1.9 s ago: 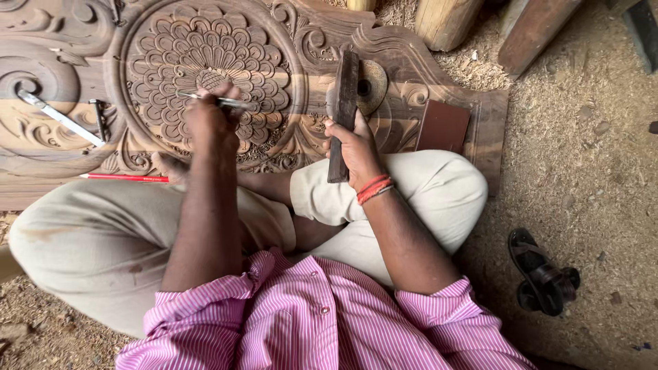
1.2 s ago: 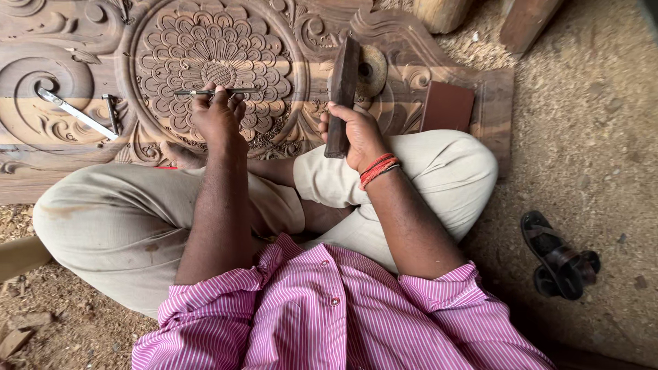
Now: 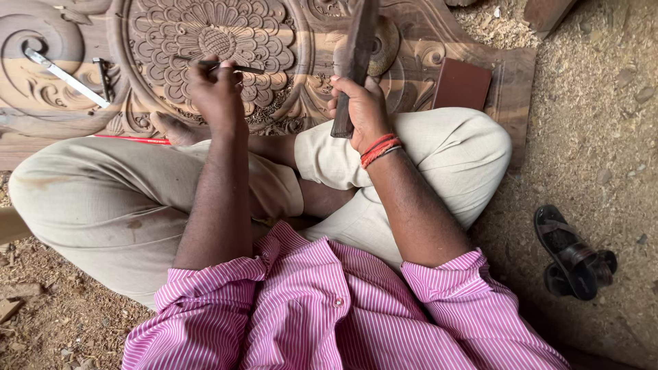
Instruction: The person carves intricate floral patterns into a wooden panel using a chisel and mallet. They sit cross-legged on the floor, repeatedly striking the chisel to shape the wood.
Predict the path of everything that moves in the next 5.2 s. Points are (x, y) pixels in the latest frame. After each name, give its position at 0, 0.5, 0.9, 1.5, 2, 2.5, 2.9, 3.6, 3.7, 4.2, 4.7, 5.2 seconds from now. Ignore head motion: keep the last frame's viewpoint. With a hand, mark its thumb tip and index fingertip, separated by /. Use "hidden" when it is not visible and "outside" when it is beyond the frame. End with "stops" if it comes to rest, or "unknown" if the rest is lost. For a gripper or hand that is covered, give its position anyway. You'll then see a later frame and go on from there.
thin metal chisel: (221, 66) (238, 3) (233, 35) (246, 34) (276, 38) (309, 42) (305, 39) (308, 42) (311, 45) (315, 54) (312, 49) (305, 51)
dark wooden mallet stick: (356, 60) (361, 47) (356, 39) (343, 22) (368, 29) (359, 0) (352, 2) (382, 20) (343, 57) (349, 49) (387, 44) (338, 55)
left hand: (227, 62)/(217, 54) (247, 8)/(243, 5) (240, 33)/(233, 34) (244, 33)/(240, 30) (268, 12)/(280, 16) (328, 33)/(330, 37) (326, 29)/(328, 33) (327, 32)/(328, 41) (328, 35)/(331, 42) (332, 46)/(335, 48) (333, 42)/(333, 49) (326, 38)/(329, 44)
right hand: (336, 79)/(340, 80) (338, 71)/(347, 52) (335, 59)/(346, 32) (317, 52)/(334, 14) (354, 35)/(357, 34) (340, 28)/(350, 16) (333, 30)/(349, 15) (346, 52)/(385, 39) (339, 59)/(372, 45) (339, 59)/(364, 47) (357, 65)/(396, 60) (326, 69)/(358, 52)

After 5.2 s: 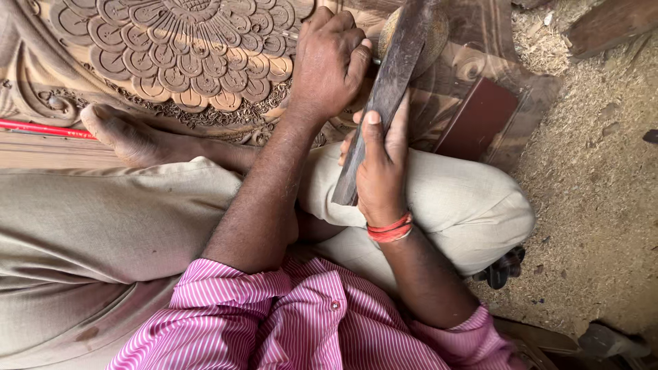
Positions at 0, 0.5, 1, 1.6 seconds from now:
thin metal chisel: (331, 47) (274, 16) outside (235, 28)
dark wooden mallet stick: (391, 87) (449, 78) (441, 97) (494, 90)
left hand: (370, 43)/(366, 44) outside outside (245, 22)/(237, 10)
right hand: (377, 113)/(411, 82) (432, 98)/(445, 73) (414, 108)/(425, 86) (435, 126)/(480, 86)

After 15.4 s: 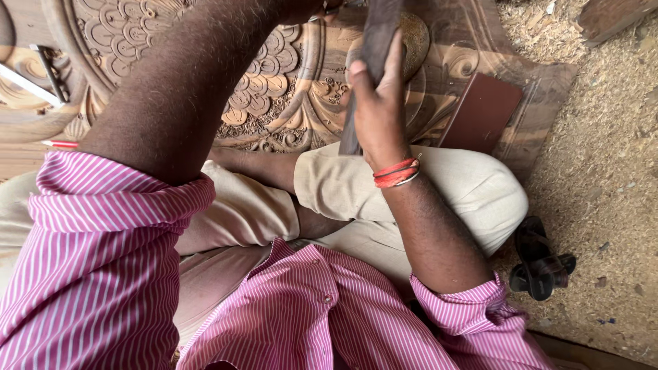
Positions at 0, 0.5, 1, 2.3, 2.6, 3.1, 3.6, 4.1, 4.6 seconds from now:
thin metal chisel: hidden hidden (312, 15) hidden hidden (142, 91) (94, 187) (159, 223) (188, 169)
dark wooden mallet stick: (372, 57) (396, 49) (371, 54) (403, 72) (402, 80) (386, 85) (395, 117) (403, 124) (387, 132)
right hand: (353, 64)/(400, 28) (362, 63)/(416, 28) (345, 66)/(391, 15) (376, 98)/(414, 61) (371, 105)/(414, 68) (361, 98)/(365, 93) (369, 117)/(375, 118) (377, 120)/(377, 132) (365, 139)/(366, 134)

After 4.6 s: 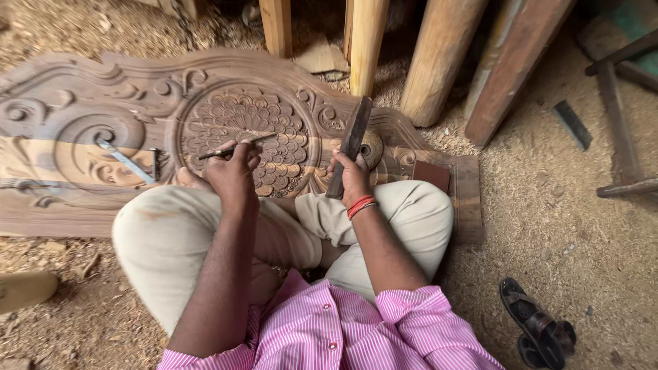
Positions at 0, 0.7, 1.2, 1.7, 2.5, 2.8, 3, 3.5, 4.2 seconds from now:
thin metal chisel: (237, 147) (273, 100) (273, 98) (276, 99) (270, 90) (272, 87) (273, 88) (276, 78) (276, 68)
dark wooden mallet stick: (350, 147) (342, 101) (345, 49) (256, 55) (244, 51) (269, 48) (267, 48) (279, 36) hidden
left hand: (246, 141)/(240, 139) (277, 98)/(278, 94) (279, 96)/(279, 90) (281, 101)/(281, 100) (274, 82)/(271, 88) (276, 77)/(274, 79) (277, 80)/(276, 82) (281, 76)/(276, 73) (280, 68)/(279, 66)
right hand: (337, 150)/(339, 151) (321, 118)/(333, 109) (315, 105)/(325, 88) (293, 58)/(272, 28) (286, 37)/(281, 31) (290, 32)/(287, 27) (285, 33)/(279, 28) (300, 18)/(290, 6) unknown

